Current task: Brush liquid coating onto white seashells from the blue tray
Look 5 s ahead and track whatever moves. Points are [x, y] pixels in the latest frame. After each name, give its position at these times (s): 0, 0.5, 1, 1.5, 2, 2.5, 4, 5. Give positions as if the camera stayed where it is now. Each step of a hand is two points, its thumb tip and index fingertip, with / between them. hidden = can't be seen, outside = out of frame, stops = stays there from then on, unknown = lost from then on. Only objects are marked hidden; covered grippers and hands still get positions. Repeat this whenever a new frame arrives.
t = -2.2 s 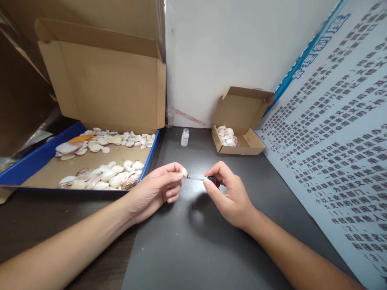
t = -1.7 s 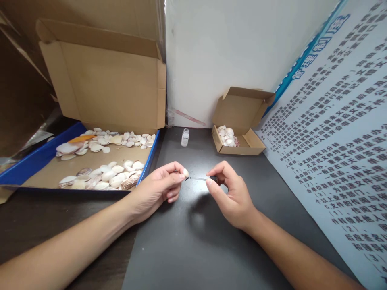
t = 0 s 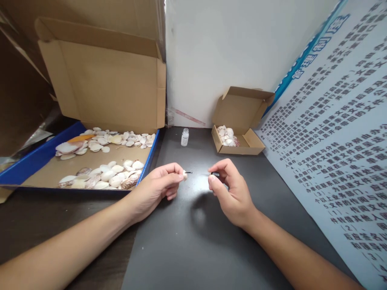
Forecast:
small white seashell: [184, 174] [181, 177] [181, 179] [182, 181] [181, 177] [181, 177] [185, 182] [184, 182]
thin brush with black cap: [204, 173] [202, 178] [202, 179] [201, 182] [201, 183] [201, 182] [204, 181] [202, 139]
left hand: [187, 176]/[182, 180] [182, 181]/[178, 183] [182, 182]/[178, 183] [183, 182]/[180, 183] [181, 181]/[178, 182] [183, 180]/[179, 183] [189, 183]/[183, 186] [188, 182]/[182, 186]
right hand: [209, 177]/[209, 175] [207, 180]/[208, 177] [207, 183]/[208, 180] [206, 186]/[209, 181] [206, 187]/[208, 184] [205, 187]/[208, 183] [205, 186]/[210, 183] [201, 136]/[204, 137]

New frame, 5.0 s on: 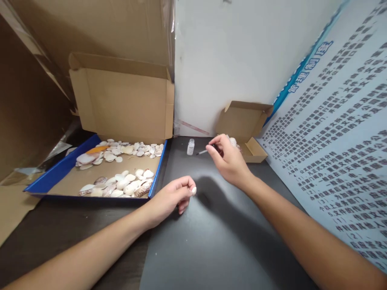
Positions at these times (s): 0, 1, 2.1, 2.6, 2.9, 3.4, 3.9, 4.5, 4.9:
thin brush with black cap: [209, 150] [202, 131] [197, 133] [197, 132] [198, 132] [200, 133] [201, 133] [200, 132] [202, 130]
right hand: [207, 147]/[210, 147] [196, 127]/[198, 130] [191, 130]/[192, 134] [192, 129]/[193, 132] [192, 130]/[193, 133] [196, 130]/[197, 135] [197, 129]/[198, 134] [195, 129]/[196, 134] [199, 126]/[200, 132]

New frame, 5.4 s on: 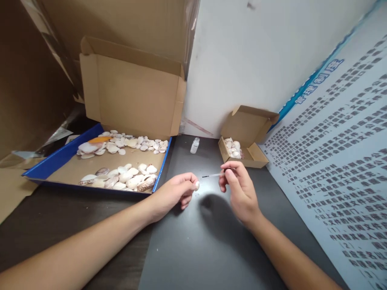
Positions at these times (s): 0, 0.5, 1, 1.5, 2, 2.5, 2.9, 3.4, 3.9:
thin brush with black cap: [216, 174] [214, 184] [212, 183] [215, 182] [215, 184] [214, 186] [214, 186] [215, 188] [216, 189]
right hand: [227, 168]/[222, 169] [219, 180]/[218, 180] [218, 181]/[216, 182] [219, 180]/[218, 181] [221, 181]/[221, 180] [218, 184]/[219, 181] [219, 185]/[220, 183] [216, 185]/[216, 189] [222, 182]/[219, 189]

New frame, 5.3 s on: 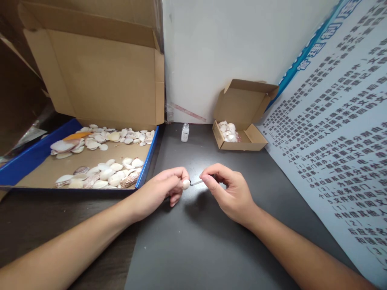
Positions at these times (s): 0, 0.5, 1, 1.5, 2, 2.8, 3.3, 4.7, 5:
small white seashell: [186, 184] [187, 182] [186, 180] [185, 178] [184, 179] [185, 179] [185, 178] [186, 175] [186, 173]
left hand: [187, 184]/[183, 186] [189, 183]/[184, 187] [187, 181]/[183, 184] [186, 180]/[183, 183] [185, 182]/[181, 183] [186, 181]/[182, 183] [186, 180]/[183, 182] [187, 176]/[183, 180] [188, 175]/[181, 179]
right hand: [202, 177]/[202, 184] [203, 177]/[203, 184] [204, 174]/[205, 180] [209, 170]/[208, 177] [210, 169]/[209, 176] [203, 173]/[206, 179] [203, 175]/[205, 177] [207, 174]/[204, 175] [208, 175]/[207, 176]

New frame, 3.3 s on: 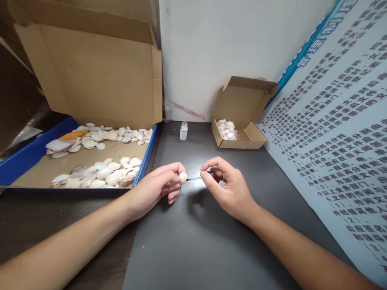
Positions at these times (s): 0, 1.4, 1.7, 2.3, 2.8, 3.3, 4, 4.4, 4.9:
small white seashell: [183, 177] [184, 174] [184, 172] [182, 170] stops
left hand: [184, 179]/[181, 181] [185, 175]/[181, 178] [186, 174]/[179, 178] [184, 172]/[176, 177] [183, 168]/[176, 172] [183, 170]/[177, 174] [183, 170]/[178, 174] [184, 169]/[176, 172] [187, 169]/[179, 174]

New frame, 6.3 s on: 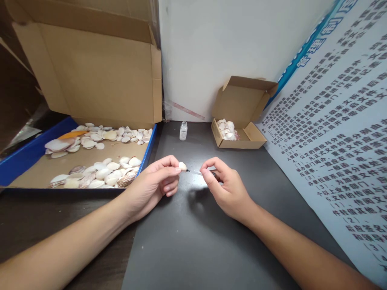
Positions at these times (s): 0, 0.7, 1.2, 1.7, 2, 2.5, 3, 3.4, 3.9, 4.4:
small white seashell: [183, 167] [182, 169] [182, 175] [182, 176] [182, 178] stops
left hand: [184, 168]/[177, 173] [182, 172]/[177, 174] [182, 176]/[178, 179] [184, 177]/[180, 180] [184, 178]/[179, 181] [184, 179]/[180, 181] [185, 178]/[180, 181] [185, 179]/[180, 181] [187, 179]/[181, 182] [189, 179]/[183, 182]
right hand: [201, 172]/[203, 176] [207, 168]/[206, 174] [202, 176]/[204, 179] [199, 179]/[206, 178] [199, 179]/[204, 177] [206, 177]/[206, 176] [201, 181]/[203, 180] [201, 180]/[201, 180] [205, 174]/[205, 177] [207, 174]/[207, 176]

